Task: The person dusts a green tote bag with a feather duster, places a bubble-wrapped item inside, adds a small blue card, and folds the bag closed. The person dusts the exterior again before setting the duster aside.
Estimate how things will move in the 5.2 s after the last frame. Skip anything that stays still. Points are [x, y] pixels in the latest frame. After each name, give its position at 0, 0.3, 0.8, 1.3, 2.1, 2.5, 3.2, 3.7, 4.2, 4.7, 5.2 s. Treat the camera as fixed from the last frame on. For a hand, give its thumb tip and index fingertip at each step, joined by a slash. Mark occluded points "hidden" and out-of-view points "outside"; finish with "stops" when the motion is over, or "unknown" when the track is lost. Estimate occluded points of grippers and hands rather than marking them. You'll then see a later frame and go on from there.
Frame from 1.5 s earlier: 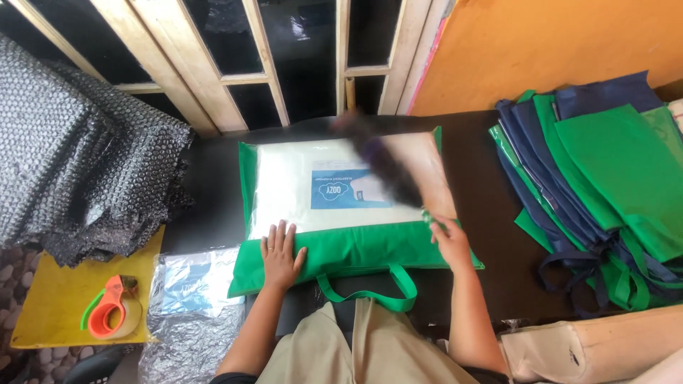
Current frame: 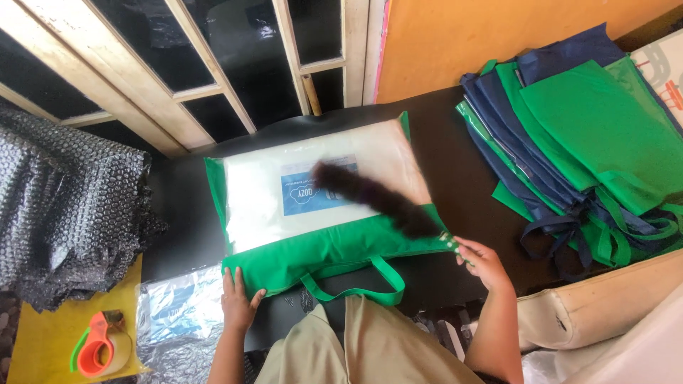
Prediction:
dark feather duster: [382, 201] [482, 176] [480, 184] [480, 184] [480, 184] [466, 167] [295, 161] [271, 193] [273, 201] [321, 203] [331, 206]
left hand: [264, 289]/[237, 267] [268, 297]/[233, 269] [222, 281]/[222, 269] [175, 221]/[151, 214] [253, 274]/[233, 273] [308, 284]/[288, 255] [303, 295]/[292, 259] [302, 302]/[293, 260] [302, 306]/[296, 263] [309, 278]/[290, 253] [321, 246]/[297, 233]
right hand: [461, 247]/[455, 237] [482, 242]/[497, 231] [451, 219]/[452, 218] [485, 147]/[485, 138] [457, 230]/[463, 229] [469, 217]/[477, 210] [352, 207]/[348, 196] [341, 224]/[339, 216] [342, 236]/[341, 227] [396, 223]/[393, 215] [411, 213]/[405, 205]

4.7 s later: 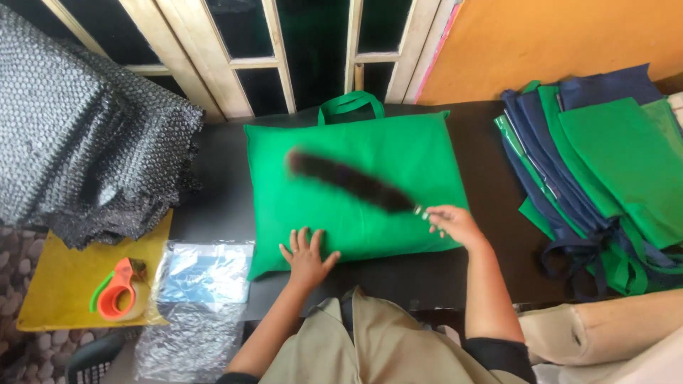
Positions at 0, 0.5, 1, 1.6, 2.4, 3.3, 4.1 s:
green tote bag with white pillow inside: [355, 190] [355, 190] [355, 190] [355, 190] [355, 190] [355, 190] [546, 166]
dark feather duster: [361, 187] [371, 191] [368, 209] [417, 180] [465, 147] [516, 178] [516, 178]
left hand: [338, 257]/[322, 231] [354, 228]/[331, 213] [358, 221]/[337, 223] [351, 227]/[331, 204] [351, 226]/[330, 204] [291, 228]/[260, 228] [459, 218]/[442, 191]
right hand: [431, 219]/[428, 211] [447, 212]/[441, 203] [446, 211]/[439, 202] [491, 212]/[486, 204] [495, 206]/[496, 200] [479, 227]/[479, 220] [650, 196]/[635, 194]

